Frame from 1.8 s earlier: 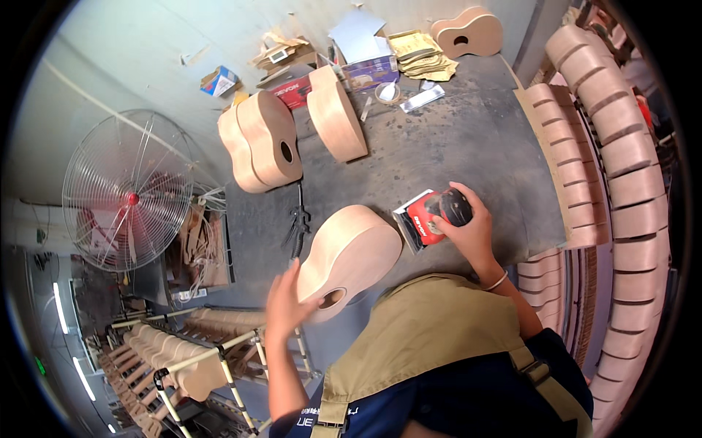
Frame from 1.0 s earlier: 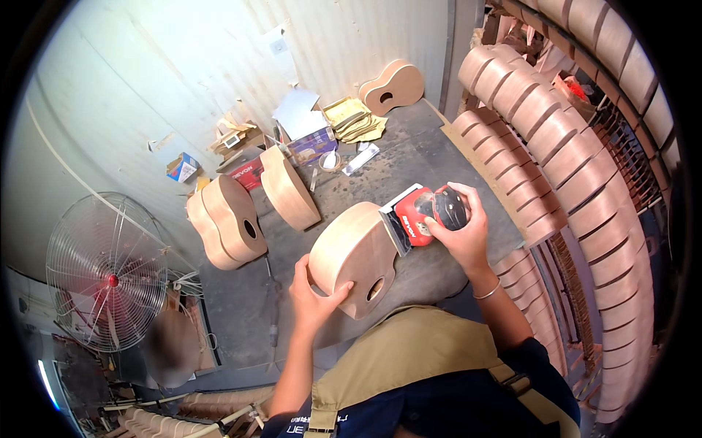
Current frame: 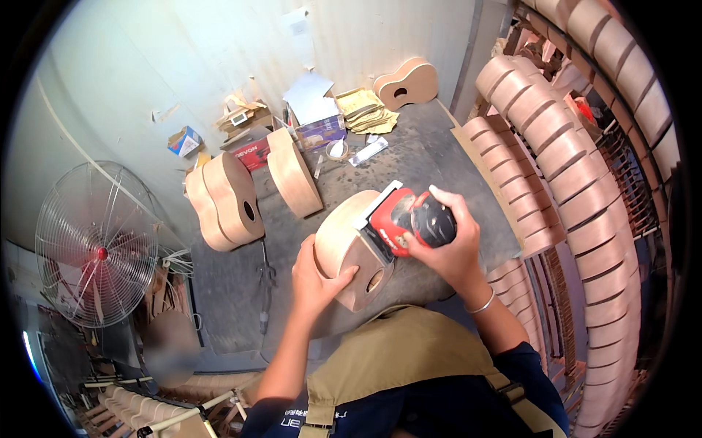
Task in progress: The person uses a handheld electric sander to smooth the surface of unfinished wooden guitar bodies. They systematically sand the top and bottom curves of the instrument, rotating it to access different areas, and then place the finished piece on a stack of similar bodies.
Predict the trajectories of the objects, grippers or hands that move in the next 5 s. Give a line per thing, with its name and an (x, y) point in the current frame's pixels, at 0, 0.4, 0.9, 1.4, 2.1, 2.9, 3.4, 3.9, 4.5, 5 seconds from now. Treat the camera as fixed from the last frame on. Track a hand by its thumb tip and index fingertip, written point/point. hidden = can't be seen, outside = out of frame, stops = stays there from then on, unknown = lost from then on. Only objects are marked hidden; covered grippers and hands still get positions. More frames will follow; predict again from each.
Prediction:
unfinished wooden guitar body: (351, 250) (357, 260) (358, 268) (345, 274) (348, 277) (347, 280) (338, 278) (349, 274) (327, 279) (335, 273)
red and black electric sander: (406, 221) (438, 221) (395, 260) (380, 261) (373, 259) (399, 262) (381, 255) (397, 252) (369, 254) (387, 246)
left hand: (355, 269)/(321, 237) (352, 272)/(323, 235) (377, 270)/(352, 230) (362, 278)/(339, 235) (365, 275)/(348, 228) (342, 299)/(323, 253) (343, 285)/(324, 238) (347, 286)/(328, 240) (321, 297)/(303, 250) (327, 294)/(307, 247)
right hand: (407, 236)/(430, 192) (455, 234)/(468, 182) (421, 293)/(390, 264) (404, 290)/(371, 267) (394, 301)/(359, 287) (411, 272)/(386, 240) (395, 280)/(369, 258) (415, 274)/(392, 249) (380, 288)/(363, 255) (396, 265)/(386, 234)

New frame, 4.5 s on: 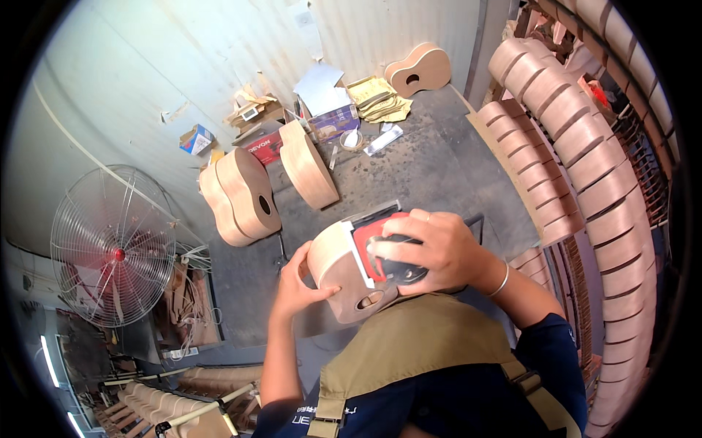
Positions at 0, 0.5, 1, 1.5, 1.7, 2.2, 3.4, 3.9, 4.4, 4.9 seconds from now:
unfinished wooden guitar body: (344, 272) (353, 265) (349, 270) (335, 280) (329, 279) (322, 280) (317, 278) (315, 288) (323, 289) (318, 292)
red and black electric sander: (386, 247) (404, 239) (407, 250) (366, 268) (365, 262) (368, 258) (339, 263) (382, 262) (348, 271) (386, 261)
left hand: (339, 290)/(320, 243) (344, 287)/(323, 239) (337, 298)/(317, 249) (347, 278)/(314, 239) (332, 285)/(298, 250) (321, 287)/(282, 259) (325, 280)/(284, 256) (307, 303)/(268, 285) (337, 302)/(296, 273) (314, 312)/(273, 286)
right hand: (398, 282)/(379, 249) (413, 258)/(403, 227) (417, 275)/(398, 247) (379, 303)/(354, 273) (380, 283)/(352, 258) (379, 275)/(366, 246) (351, 290)/(323, 262) (393, 261)/(389, 231) (354, 277)/(324, 250) (401, 254)/(390, 225)

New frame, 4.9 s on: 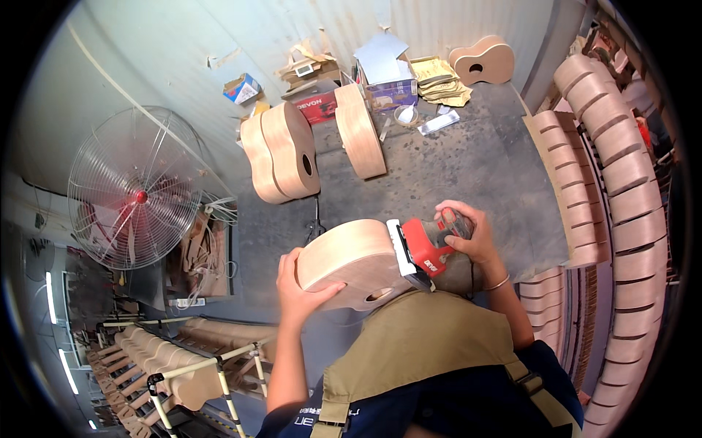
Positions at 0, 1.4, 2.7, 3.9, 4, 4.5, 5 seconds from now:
unfinished wooden guitar body: (351, 265) (350, 254) (325, 289) (347, 276) (347, 281) (351, 276) (351, 276)
red and black electric sander: (428, 245) (413, 236) (380, 272) (409, 243) (401, 238) (414, 238) (412, 239)
left hand: (343, 285)/(305, 251) (342, 266)/(306, 236) (337, 291)/(295, 268) (347, 283)/(309, 254) stops
right hand: (445, 241)/(439, 209) (417, 254)/(417, 221) (396, 283)/(378, 256) (419, 255)/(413, 219) (411, 247)/(404, 209) (421, 243)/(414, 212) (420, 244)/(413, 211)

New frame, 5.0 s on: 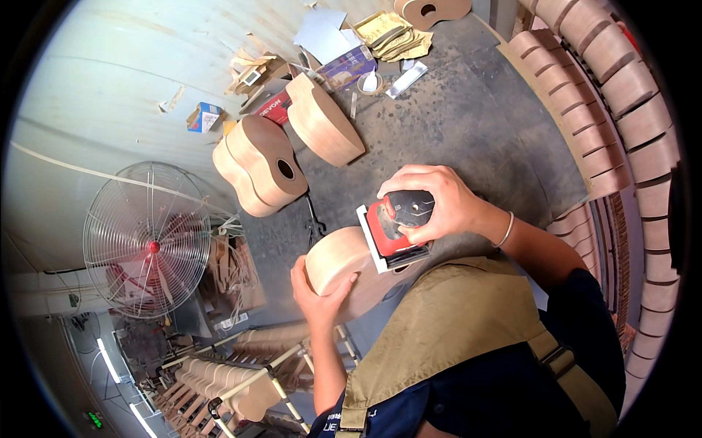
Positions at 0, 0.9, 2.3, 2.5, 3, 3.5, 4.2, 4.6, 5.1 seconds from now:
red and black electric sander: (394, 227) (391, 227) (410, 226) (419, 215) (435, 214) (406, 231) (417, 217) (431, 220) (419, 216)
left hand: (351, 276)/(307, 257) (357, 280)/(312, 256) (343, 268)/(300, 251) (340, 270)/(299, 254) (326, 281)/(294, 266) (340, 268)/(301, 250) (335, 269)/(298, 250) (317, 279)/(294, 266) (316, 285)/(293, 272)
right hand: (405, 229)/(387, 197) (401, 228)/(379, 200) (420, 240)/(400, 214) (425, 225)/(408, 199) (443, 214)/(437, 187) (416, 240)/(396, 212) (424, 222)/(409, 196) (441, 217)/(435, 191) (429, 216)/(421, 191)

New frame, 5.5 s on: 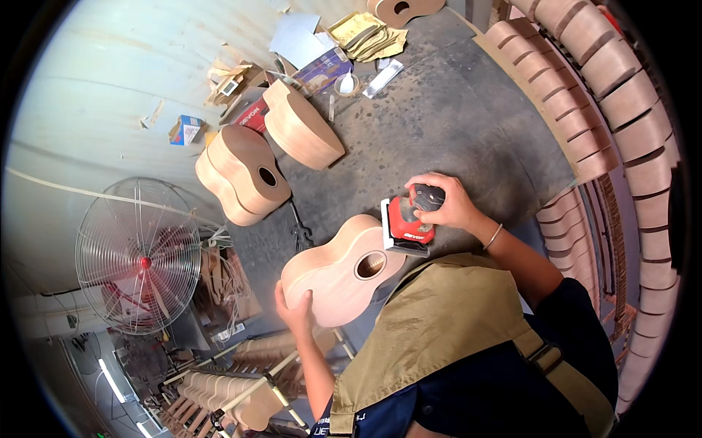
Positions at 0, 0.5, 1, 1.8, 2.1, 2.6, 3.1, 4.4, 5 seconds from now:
unfinished wooden guitar body: (342, 270) (342, 269) (340, 270) (398, 225) (427, 212) (426, 214) (422, 211) (435, 193) (436, 196)
red and black electric sander: (410, 219) (407, 214) (403, 215) (435, 163) (408, 145) (395, 146) (451, 157) (362, 197) (373, 210)
left hand: (308, 291)/(283, 280) (308, 287)/(282, 274) (305, 288)/(283, 277) (362, 240)/(367, 244) (399, 238)/(396, 240) (396, 236)/(395, 242) (393, 237)/(390, 241) (388, 232)/(398, 230) (392, 236)/(400, 232)
right hand: (418, 213)/(408, 188) (411, 204)/(399, 184) (411, 212)/(399, 188) (432, 163)/(433, 131) (400, 140)/(394, 114) (388, 150)/(378, 124) (449, 157)/(444, 130) (349, 198)/(346, 172) (368, 208)/(365, 179)

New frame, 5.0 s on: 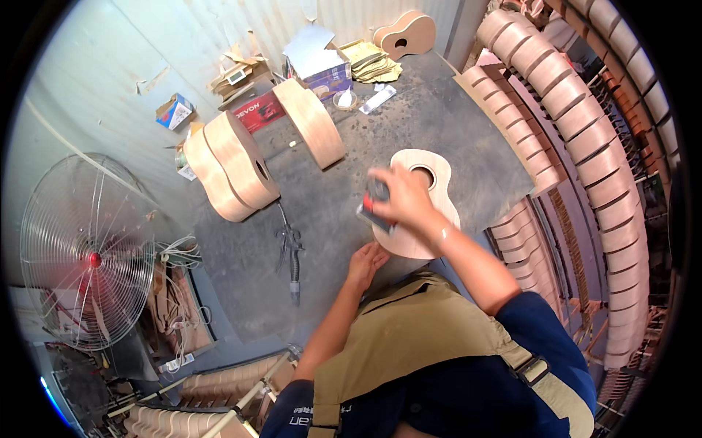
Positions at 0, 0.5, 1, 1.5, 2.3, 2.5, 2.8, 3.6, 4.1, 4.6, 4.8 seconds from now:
unfinished wooden guitar body: (419, 206) (408, 215) (408, 212) (406, 207) (408, 207) (407, 205) (404, 207) (394, 208) (404, 206) (438, 183) (427, 185)
red and black electric sander: (377, 206) (399, 184) (436, 188) (457, 232) (441, 257) (449, 252) (423, 255) (442, 210) (449, 142) (501, 153) (507, 141)
left hand: (377, 245)/(382, 242) (372, 242)/(379, 242) (366, 235)/(373, 242) (368, 226)/(371, 236) (368, 225)/(371, 235) (368, 224)/(371, 235) (362, 225)/(371, 235) (374, 235)/(369, 239) (417, 240)/(391, 247) (440, 213)/(405, 170) (430, 217)/(389, 183)
right hand: (372, 204)/(371, 177) (395, 182)/(400, 159) (433, 184)/(439, 162) (457, 234)/(465, 208) (436, 276)/(441, 246) (445, 269)/(452, 240) (411, 274)/(406, 246) (436, 221)/(436, 192) (445, 139)/(446, 112) (509, 152)/(504, 126) (514, 142)/(508, 109)

